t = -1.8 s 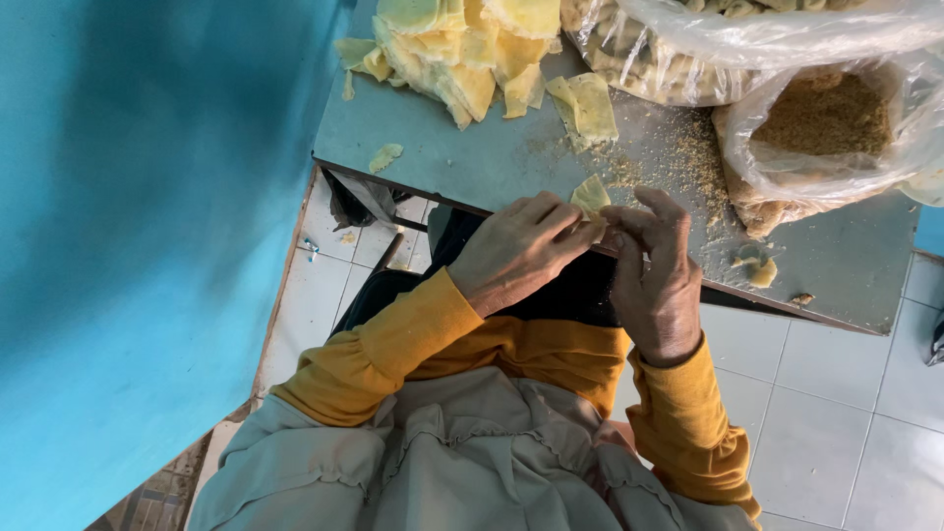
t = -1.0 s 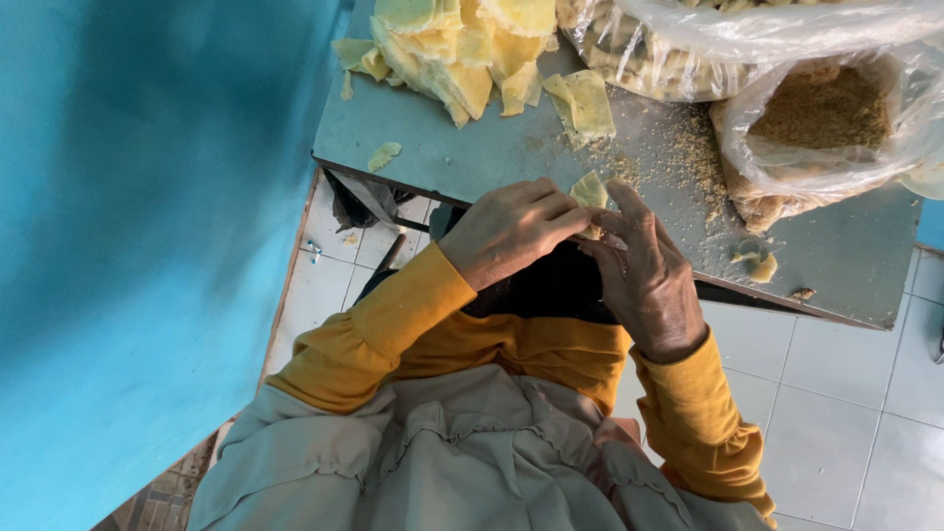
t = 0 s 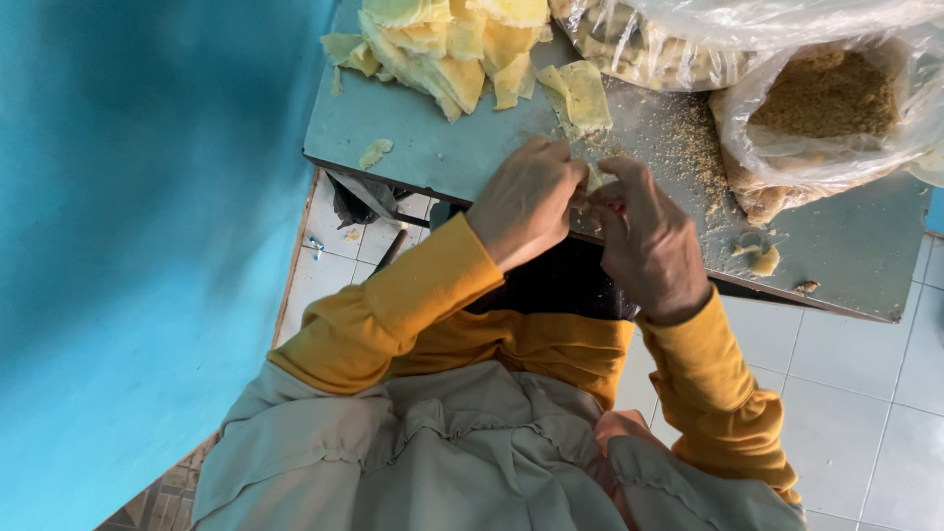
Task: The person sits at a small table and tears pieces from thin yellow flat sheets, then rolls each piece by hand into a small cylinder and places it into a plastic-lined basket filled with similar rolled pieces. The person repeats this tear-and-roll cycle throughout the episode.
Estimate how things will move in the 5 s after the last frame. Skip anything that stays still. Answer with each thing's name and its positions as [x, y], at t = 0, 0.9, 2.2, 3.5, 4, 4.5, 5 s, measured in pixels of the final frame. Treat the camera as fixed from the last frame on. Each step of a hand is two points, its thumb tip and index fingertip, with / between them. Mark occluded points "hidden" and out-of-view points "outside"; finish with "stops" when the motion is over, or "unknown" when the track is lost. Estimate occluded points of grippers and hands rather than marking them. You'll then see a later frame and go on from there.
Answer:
thin yellow wrapper piece: [593, 181] [590, 184] [591, 176] [603, 86] [615, 66] hidden hidden
left hand: [562, 198]/[571, 184] [559, 184]/[568, 178] [578, 166]/[559, 97] [519, 114]/[529, 84] [529, 119]/[538, 86] [540, 135]/[545, 120] [534, 118]/[545, 89]
right hand: [602, 194]/[606, 164] [611, 187]/[616, 142] [659, 211]/[629, 141] [628, 77]/[640, 33] [646, 63]/[639, 52] outside outside

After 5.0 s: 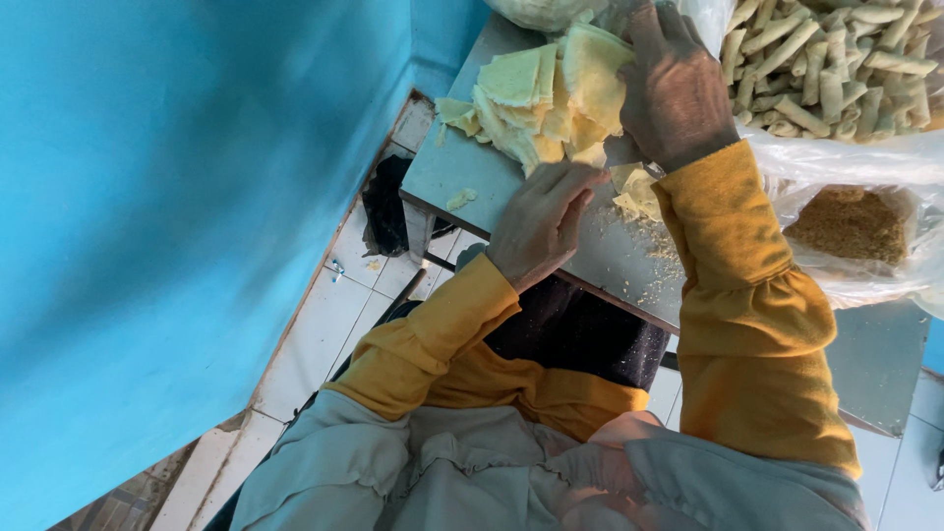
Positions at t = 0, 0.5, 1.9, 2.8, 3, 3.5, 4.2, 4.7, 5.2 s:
small stack of yellow wrapper sheets: [516, 78] [515, 52] [619, 292] [753, 233] [710, 267] [617, 284] [626, 284] [624, 290] [548, 197]
left hand: [587, 193]/[601, 171] [517, 44]/[511, 36] [574, 315]/[593, 239] [508, 270]/[524, 239] [558, 277]/[576, 255] [571, 282]/[584, 286] [598, 308]/[606, 264] [608, 317]/[609, 263] [540, 202]/[532, 171]
right hand: [625, 74]/[632, 11] [669, 107]/[655, 73] [589, 315]/[621, 300] [752, 245]/[770, 227] [738, 265]/[765, 236] [648, 281]/[693, 236] [624, 313]/[666, 286] [633, 314]/[672, 282] [695, 304]/[727, 271]

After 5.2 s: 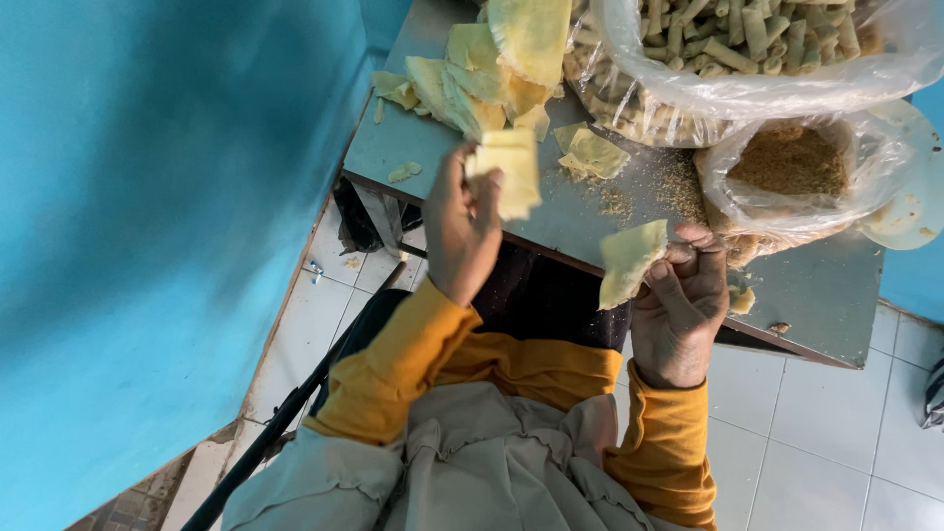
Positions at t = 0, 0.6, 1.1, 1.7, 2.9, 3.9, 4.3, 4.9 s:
small stack of yellow wrapper sheets: [504, 171] [480, 156] stops
thin yellow wrapper piece: [630, 261] [603, 252] [603, 262] [682, 267] [572, 249] [591, 253] [615, 199] [598, 211]
thin yellow wrapper piece: hidden hidden hidden [522, 202] [482, 166] stops
left hand: [497, 177]/[488, 148] [594, 274]/[587, 262] [572, 268]/[570, 255] [509, 194]/[512, 186] [544, 262]/[556, 257] [552, 258]/[559, 253] [590, 197]/[589, 190] [594, 194]/[597, 186]
right hand: [656, 263]/[684, 227] [617, 275]/[650, 242] [613, 274]/[650, 238] [693, 271]/[722, 250] [573, 279]/[583, 219] [625, 272]/[637, 264] [666, 193]/[669, 184] [593, 232]/[649, 155]

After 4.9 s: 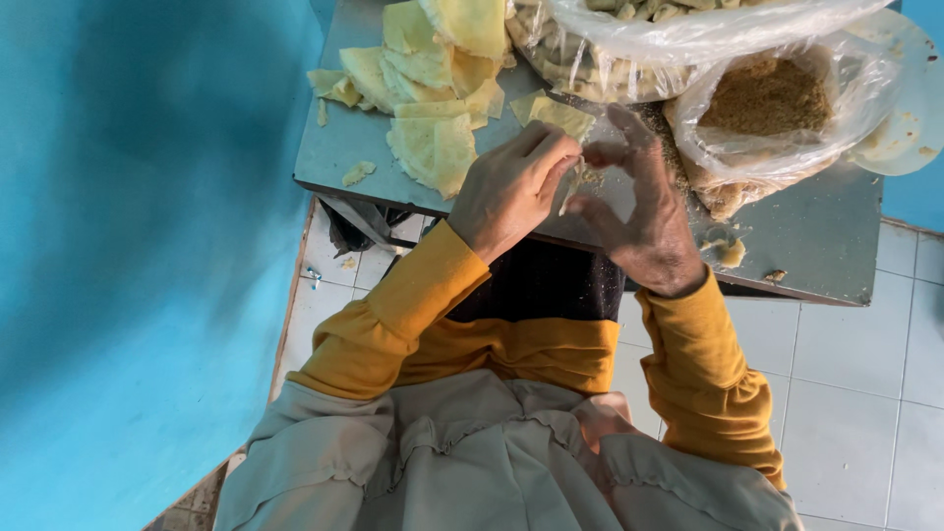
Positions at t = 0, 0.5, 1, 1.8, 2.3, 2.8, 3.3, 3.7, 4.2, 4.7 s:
thin yellow wrapper piece: [574, 180] [592, 144] [569, 205] [567, 220] [571, 221] [570, 221] [565, 214] [568, 217] [575, 218] [566, 201]
left hand: [567, 163]/[569, 155] [573, 165]/[570, 159] [541, 230]/[539, 219] [534, 244]/[537, 232] [542, 243]/[545, 231] [541, 243]/[542, 233] [535, 241]/[536, 231] [537, 238]/[537, 232] [548, 245]/[546, 231] [547, 240]/[543, 229]
right hand: [572, 203]/[617, 114] [638, 144]/[647, 100] [748, 301]/[716, 254] [605, 224]/[563, 189] [616, 209]/[566, 184] [611, 222]/[566, 189] [602, 257]/[566, 233] [745, 98]/[753, 76] [768, 100]/[794, 75] [578, 244]/[568, 221]

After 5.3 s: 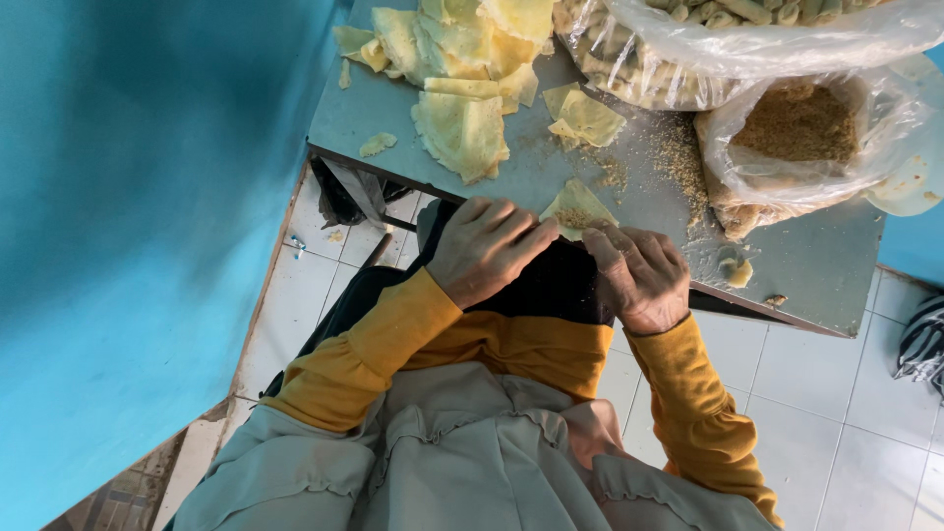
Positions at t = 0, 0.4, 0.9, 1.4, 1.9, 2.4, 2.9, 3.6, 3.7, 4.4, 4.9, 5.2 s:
thin yellow wrapper piece: [578, 211] [580, 208] [582, 199] [584, 192] [582, 188] [583, 184] [576, 204] [576, 190] [579, 187] hidden hidden hidden
thin yellow wrapper piece: [463, 137] [463, 137] [463, 137] [463, 137] [463, 137] [463, 137] [463, 137] [478, 138] [481, 138] [495, 139] [553, 156] [585, 197]
left hand: [540, 235]/[549, 225] [551, 246]/[567, 224] [562, 221]/[566, 211] [565, 216]/[570, 201] [559, 222]/[566, 195] [559, 215]/[561, 195] [551, 235]/[552, 211] [514, 151]/[522, 93] [468, 134]/[488, 73] [461, 126]/[478, 76] [495, 149]/[513, 115] [570, 234]/[572, 191]
right hand: [600, 246]/[593, 232] [613, 232]/[628, 210] [598, 219]/[616, 170] [593, 214]/[605, 166] [600, 214]/[607, 173] [601, 193]/[609, 155] [592, 222]/[600, 184] [585, 199]/[598, 139] [575, 185]/[601, 128] [546, 130]/[557, 74] [592, 156]/[608, 96] [625, 213]/[643, 156]

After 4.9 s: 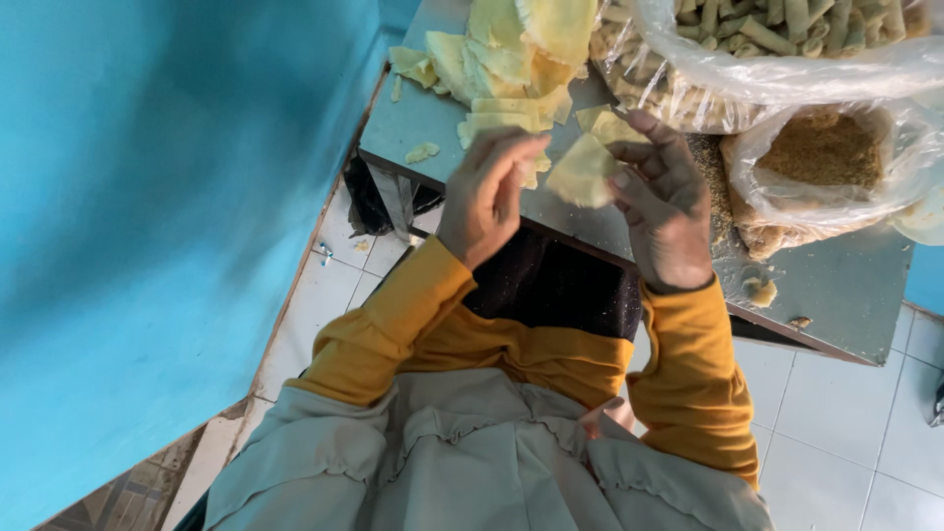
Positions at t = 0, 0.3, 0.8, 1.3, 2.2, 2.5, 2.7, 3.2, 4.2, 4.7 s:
thin yellow wrapper piece: [583, 173] [611, 214] [606, 219] [597, 219] [610, 221] [610, 221] [605, 221] [607, 222] [604, 219] [614, 221]
left hand: [526, 165]/[545, 134] [594, 250]/[598, 208] [587, 259]/[593, 218] [580, 250]/[574, 215] [590, 211]/[581, 204] [586, 214]/[584, 200] [572, 232]/[583, 204] [576, 237]/[580, 209] [578, 234]/[580, 209] [585, 223]/[587, 214]
right hand: [619, 176]/[636, 120] [649, 231]/[669, 177] [772, 338]/[746, 298] [747, 333]/[711, 307] [649, 241]/[618, 184] [633, 268]/[614, 247] [797, 228]/[762, 206] [769, 156]/[797, 112] [630, 246]/[616, 222] [656, 236]/[666, 203]

